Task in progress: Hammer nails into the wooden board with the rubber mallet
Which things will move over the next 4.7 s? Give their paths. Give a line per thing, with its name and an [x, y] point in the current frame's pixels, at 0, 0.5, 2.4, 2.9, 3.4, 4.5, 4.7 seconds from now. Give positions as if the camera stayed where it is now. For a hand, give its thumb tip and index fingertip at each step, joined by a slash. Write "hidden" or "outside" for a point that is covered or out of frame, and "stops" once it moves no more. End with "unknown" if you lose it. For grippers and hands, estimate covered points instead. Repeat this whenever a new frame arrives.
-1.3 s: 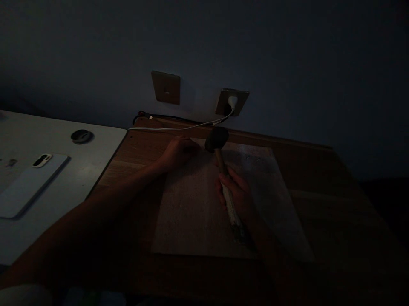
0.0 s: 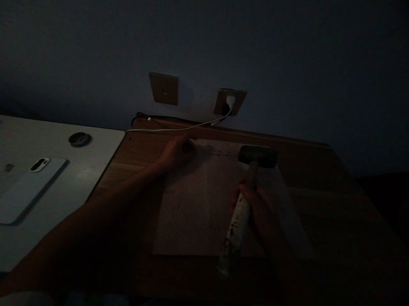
rubber mallet with black head: [247, 196] [244, 207] [303, 200] [303, 200] [241, 193] [260, 192] [260, 192]
square wooden board: [225, 195] [225, 195] [292, 194] [227, 187] [230, 188] stops
left hand: [193, 153]/[197, 141] [192, 152]/[195, 141] [244, 217]/[255, 212] [163, 216]/[183, 200] [170, 222]/[187, 200] [200, 138]/[203, 138] [200, 141]/[202, 141]
right hand: [237, 184]/[238, 185] [247, 209]/[243, 200] [379, 263]/[352, 242] [281, 225]/[274, 207] [251, 202]/[231, 197] [265, 144]/[263, 146] [263, 147]/[263, 151]

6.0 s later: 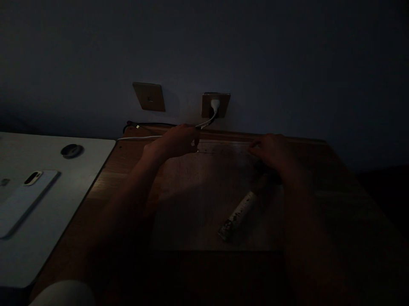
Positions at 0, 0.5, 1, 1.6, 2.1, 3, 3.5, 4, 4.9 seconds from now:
left hand: [193, 147]/[195, 145] [195, 146]/[198, 145] [193, 145]/[196, 144] [195, 146]/[198, 145] [194, 147]/[200, 149] [194, 149]/[202, 151] [195, 148]/[203, 151] [195, 148]/[202, 150] [208, 162]/[213, 166]
right hand: [250, 148]/[248, 150] [247, 147]/[245, 150] [243, 148]/[241, 151] [244, 148]/[242, 151] [242, 149]/[238, 151] [244, 151]/[238, 152] [242, 152]/[236, 153] [240, 153]/[235, 153] [229, 165]/[219, 160]

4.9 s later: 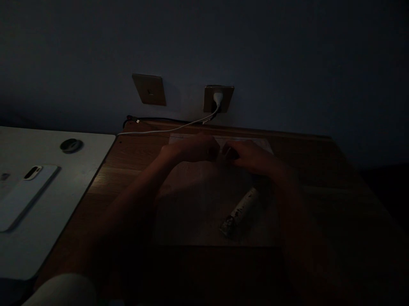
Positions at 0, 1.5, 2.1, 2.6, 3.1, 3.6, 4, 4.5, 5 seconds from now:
left hand: [210, 158]/[215, 162] [213, 158]/[216, 163] [214, 159]/[220, 160] [207, 146]/[213, 146] [205, 144]/[214, 144] [209, 142]/[210, 144] [211, 144]/[217, 148] [212, 145]/[216, 149] [216, 159]/[219, 158]
right hand: [231, 161]/[221, 156] [231, 162]/[214, 151] [235, 151]/[223, 142] [228, 145]/[224, 141] [231, 141]/[226, 142] [239, 145]/[234, 145] [237, 148]/[232, 149] [238, 148]/[230, 147] [230, 164]/[221, 163]

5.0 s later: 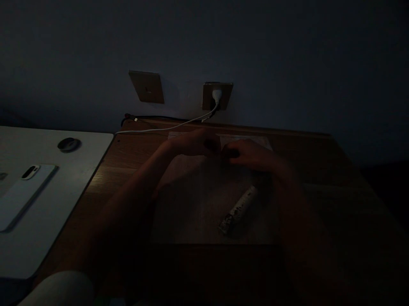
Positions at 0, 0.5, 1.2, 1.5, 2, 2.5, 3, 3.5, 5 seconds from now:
square wooden board: [222, 186] [222, 186] [222, 186] [222, 186] [222, 186] [223, 187] [206, 193] [147, 190] [214, 193]
bunch of small metal nails: [223, 158] [224, 157] [224, 158] [223, 174] stops
left hand: [214, 157]/[217, 156] [212, 163]/[219, 167] [216, 165]/[221, 164] [218, 151]/[219, 149] [192, 157]/[195, 152] [157, 205]/[163, 189] [139, 206]/[139, 191] [77, 191]/[77, 186] [147, 205]/[155, 199]
right hand: [229, 162]/[220, 161] [229, 162]/[222, 162] [230, 158]/[221, 159] [229, 153]/[221, 153] [272, 121]/[264, 113] [293, 201]/[292, 195] [281, 203]/[278, 196] [218, 203]/[220, 193] [279, 208]/[279, 199]

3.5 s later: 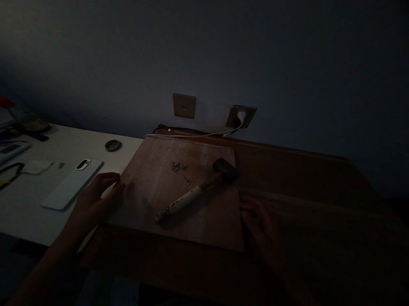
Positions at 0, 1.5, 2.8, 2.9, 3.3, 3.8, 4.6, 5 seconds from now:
rubber mallet with black head: [201, 188] [201, 188] [345, 236] [369, 244] [348, 246] [324, 222] [308, 219] [313, 209]
square wooden board: [180, 190] [238, 198] stops
left hand: [123, 183]/[120, 179] [179, 203]/[183, 198] [246, 162]/[250, 162] [251, 160]/[256, 160] [264, 159]/[267, 160] [264, 161]/[269, 162] [263, 165]/[269, 166] [263, 166]/[273, 158]
right hand: [242, 210]/[241, 202] [301, 222]/[300, 215] unknown

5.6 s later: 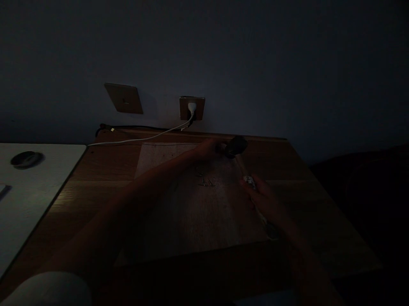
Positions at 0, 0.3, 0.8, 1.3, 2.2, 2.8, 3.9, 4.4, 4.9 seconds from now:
rubber mallet with black head: [248, 179] [247, 180] [254, 188] [256, 189] [254, 187] [238, 178] [243, 182] [240, 182] [239, 182]
left hand: [222, 157]/[230, 144] [222, 157]/[230, 146] [199, 172]/[198, 169] [195, 163]/[199, 166] [209, 155]/[216, 154] [208, 155]/[218, 143] [201, 154]/[206, 153] [201, 155]/[206, 152] [201, 157]/[206, 155]
right hand: [238, 180]/[243, 186] [238, 180]/[243, 187] [244, 187]/[250, 194] [247, 189]/[250, 195] [244, 187]/[245, 191] [230, 179]/[234, 185] [233, 183]/[236, 186] [229, 182]/[231, 183] [228, 182]/[230, 184]

